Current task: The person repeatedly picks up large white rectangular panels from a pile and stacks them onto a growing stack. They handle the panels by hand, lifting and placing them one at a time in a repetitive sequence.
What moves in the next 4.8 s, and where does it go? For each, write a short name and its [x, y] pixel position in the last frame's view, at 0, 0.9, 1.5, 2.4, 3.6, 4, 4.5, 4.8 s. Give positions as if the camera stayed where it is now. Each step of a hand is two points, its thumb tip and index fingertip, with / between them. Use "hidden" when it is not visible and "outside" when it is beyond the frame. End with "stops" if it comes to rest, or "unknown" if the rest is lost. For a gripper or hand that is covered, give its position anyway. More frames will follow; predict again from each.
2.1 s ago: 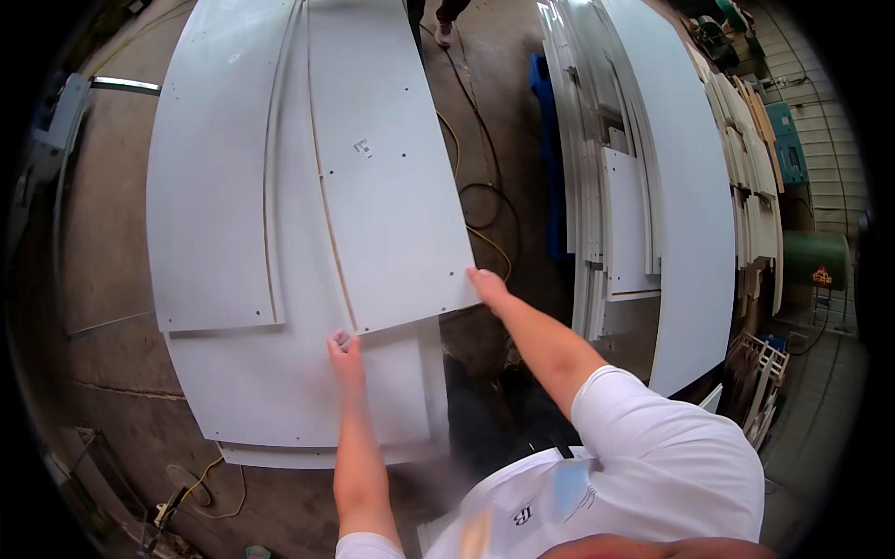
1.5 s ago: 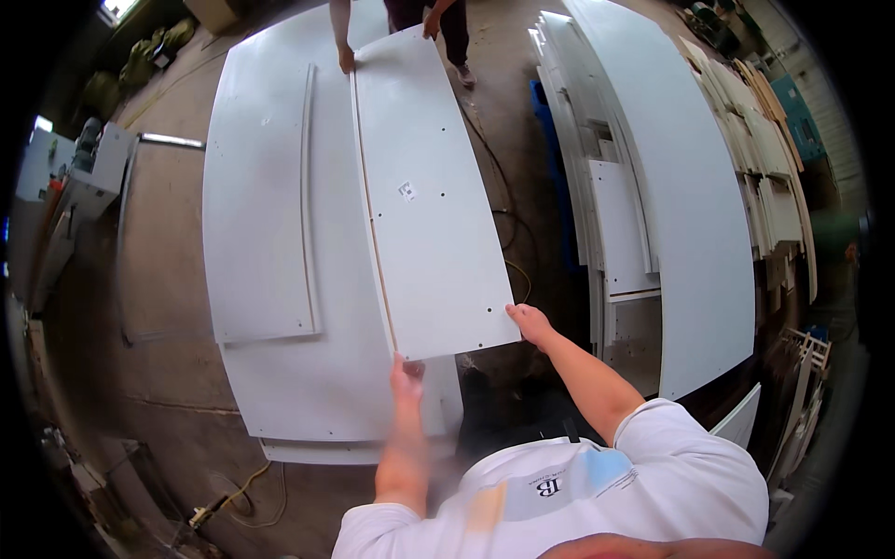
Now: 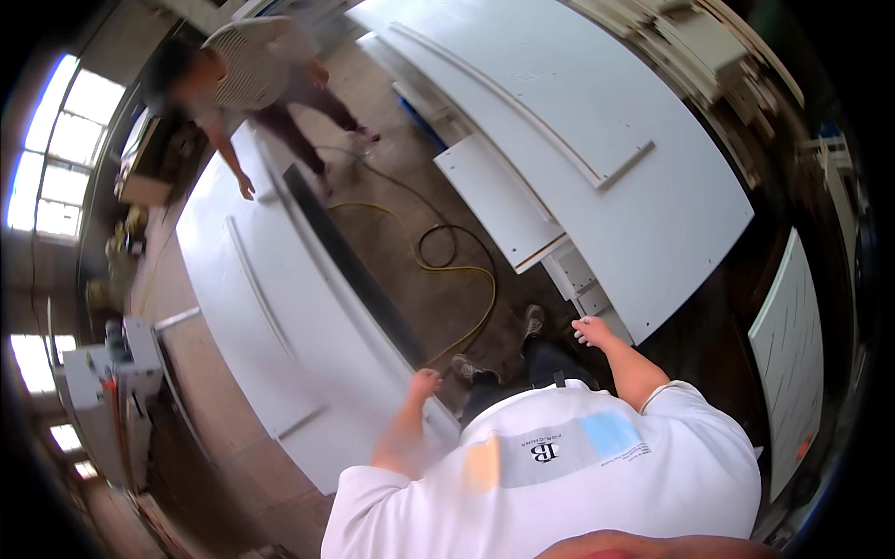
narrow white grooved panel: [240, 328] [240, 328] [240, 328] [240, 328] [313, 228] [313, 222] [396, 167] [450, 150]
left hand: [440, 371]/[440, 373] [415, 406]/[418, 404] [430, 390]/[433, 389] [482, 415]/[479, 413] [378, 335]/[388, 338] [376, 328]/[385, 331] [476, 265]/[480, 270] [533, 224]/[539, 233]
right hand: [575, 323]/[578, 329] [482, 332]/[489, 330] [522, 346]/[529, 345] [598, 325]/[600, 328] [601, 342]/[603, 347] [591, 345]/[593, 349] [593, 318]/[592, 322] [597, 270]/[598, 267]

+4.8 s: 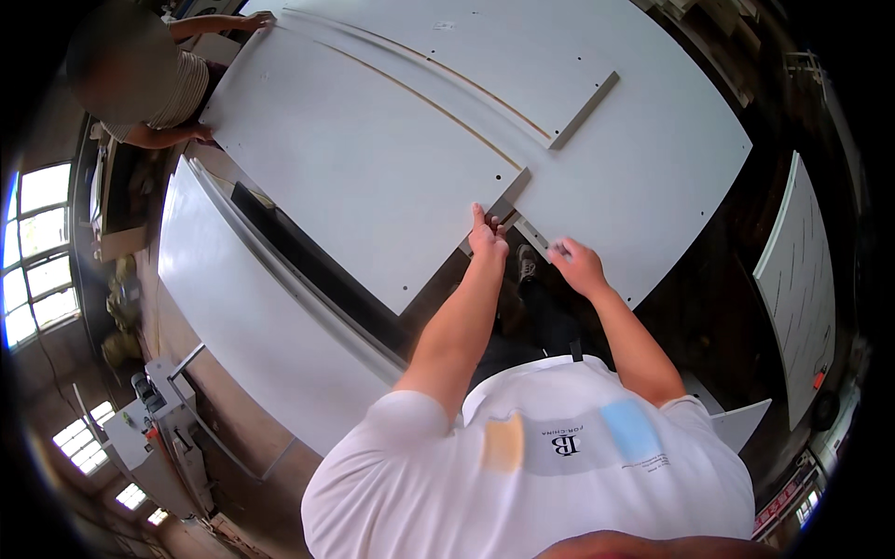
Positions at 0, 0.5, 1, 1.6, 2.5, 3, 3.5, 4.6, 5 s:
narrow white grooved panel: [357, 154] [378, 126] [401, 86] [452, 54] [461, 20] stops
large white panel: [252, 307] [252, 307] [252, 307] [252, 307] [252, 307] [252, 307] [327, 396] [318, 345] [361, 316]
left hand: [474, 205]/[484, 212] [494, 212]/[496, 220] [407, 233]/[388, 237] [514, 220]/[487, 211] [453, 363]/[454, 360] [480, 436]/[483, 431] [528, 446]/[530, 442] [414, 432]/[423, 430] [416, 433]/[427, 429]
right hand: [551, 254]/[555, 246] [496, 194]/[513, 159] [517, 166]/[530, 139] [568, 228]/[597, 198] [581, 202]/[595, 186] [467, 380]/[476, 373] [433, 391]/[449, 387] [551, 348]/[563, 349] [593, 311]/[598, 313]

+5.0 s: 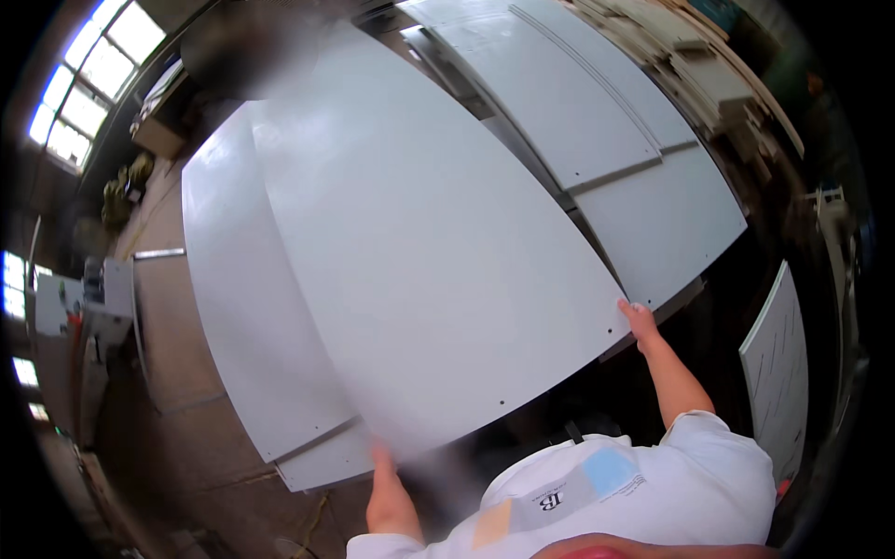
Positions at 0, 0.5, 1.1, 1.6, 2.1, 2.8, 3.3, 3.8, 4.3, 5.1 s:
large white panel: [413, 238] [549, 170] [609, 150] [568, 99] stops
large white panel: [238, 279] [238, 279] [238, 279] [238, 279] [238, 279] [276, 319] [285, 309] [306, 287] [384, 234] [575, 156]
left hand: [374, 432]/[385, 436] [502, 383]/[508, 390] [612, 331]/[607, 336] [520, 397]/[519, 402] [455, 439]/[460, 441] [385, 385]/[394, 397] [371, 424]/[383, 421] [457, 406]/[468, 405] [372, 423]/[384, 421] [586, 377]/[596, 381]
right hand: [622, 302]/[622, 313] [716, 230]/[713, 235] [660, 278]/[681, 250] [639, 280]/[647, 266] [477, 381]/[481, 374] [482, 367]/[489, 360] [491, 373]/[499, 372] [460, 384]/[462, 387] [572, 337]/[574, 339] [735, 237]/[746, 237]

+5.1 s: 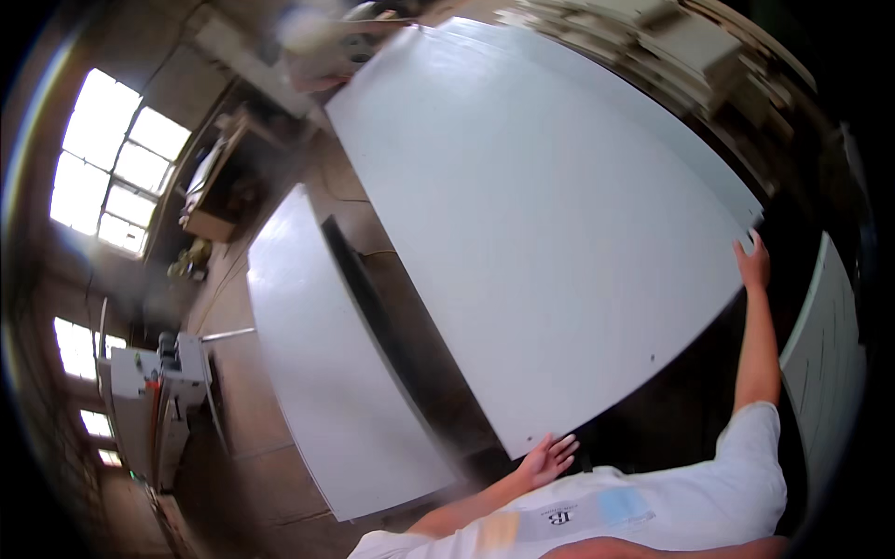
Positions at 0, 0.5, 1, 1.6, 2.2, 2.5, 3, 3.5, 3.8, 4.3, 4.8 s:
large white panel: [517, 217] [593, 174] [581, 158] [576, 169] [575, 182] [530, 181] stops
large white grooved panel: [329, 370] [329, 370] [329, 370] [329, 370] [329, 370] [329, 370] [329, 370] [355, 418] [356, 387] [345, 384] [347, 368]
left hand: [553, 435]/[567, 437] [557, 407]/[551, 403] [558, 427]/[556, 428] [507, 459]/[507, 461] [519, 449]/[521, 450] [491, 470]/[494, 470] [446, 484]/[449, 486] [453, 494]/[458, 493] [428, 501]/[439, 498] [373, 514]/[380, 506] [391, 516]/[398, 509]
right hand: [735, 246]/[752, 239] [679, 309]/[689, 326] [664, 319]/[674, 336] [667, 317]/[669, 334] [679, 324]/[673, 339] [620, 378]/[618, 394] [498, 446]/[509, 450] [464, 451]/[480, 452] [485, 398]/[508, 402] [494, 368]/[518, 373] [523, 366]/[549, 369]

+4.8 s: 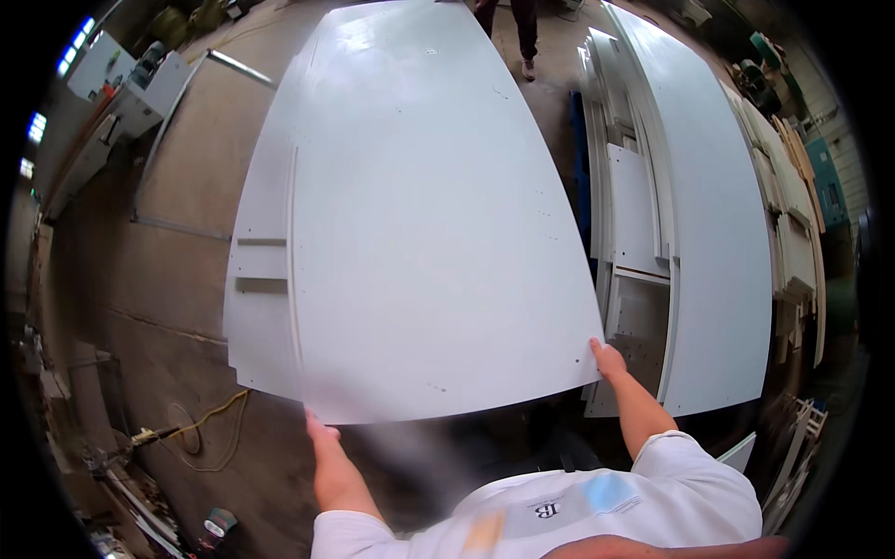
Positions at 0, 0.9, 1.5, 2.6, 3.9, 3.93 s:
large white grooved panel: [427, 203] [651, 255] [720, 248] [724, 247] [667, 167] [667, 167]
squarish white panel: [262, 261] [262, 261] [262, 261] [262, 261] [335, 271] [336, 272]
left hand: [307, 407]/[317, 400] [473, 448]/[480, 438] [637, 388]/[622, 386] [628, 375]/[620, 384] [461, 384]/[465, 384] [463, 386]/[466, 386]
right hand: [595, 340]/[601, 357] [732, 361]/[732, 369] [698, 384]/[714, 387] [694, 368]/[710, 372] [432, 273]/[448, 277] [429, 272]/[445, 279]

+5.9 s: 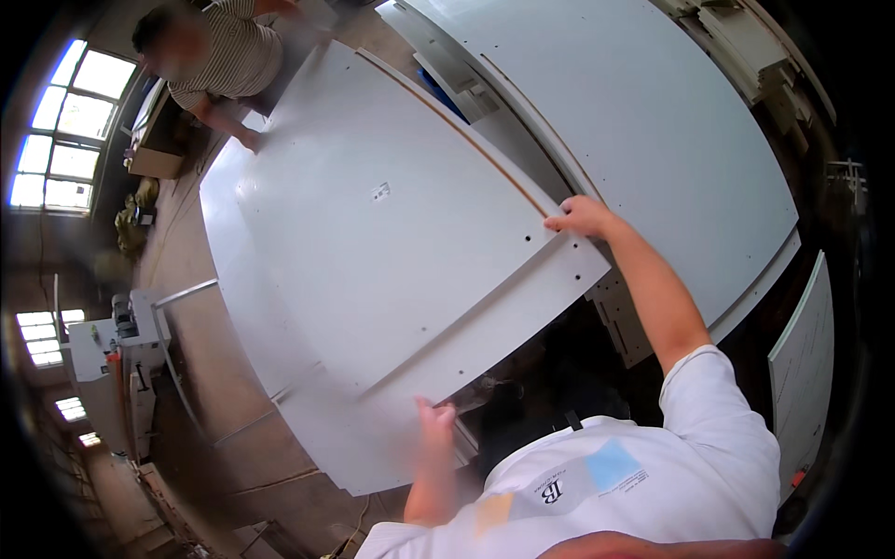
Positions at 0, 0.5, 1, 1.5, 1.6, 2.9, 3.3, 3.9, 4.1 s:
squarish white panel with label: [378, 217] [477, 135] [544, 97] [543, 113] [546, 117] [576, 181] [594, 187] [606, 217] [623, 206]
squarish white panel: [496, 324] [624, 237] [659, 193] [498, 10] stops
left hand: [416, 395]/[429, 386] [553, 309]/[571, 308] [495, 241]/[467, 227] [466, 234]/[443, 224] [461, 235]/[437, 225] [450, 298]/[444, 299] [464, 315]/[450, 314] [528, 329]/[525, 331] [570, 342]/[568, 341]
right hand: [550, 224]/[569, 222] [646, 149]/[657, 127] [697, 135]/[719, 128] [705, 165]/[728, 156] [707, 177]/[731, 169] [585, 300]/[577, 302] [609, 314]/[601, 316] [675, 342]/[665, 342] [701, 330]/[691, 332]

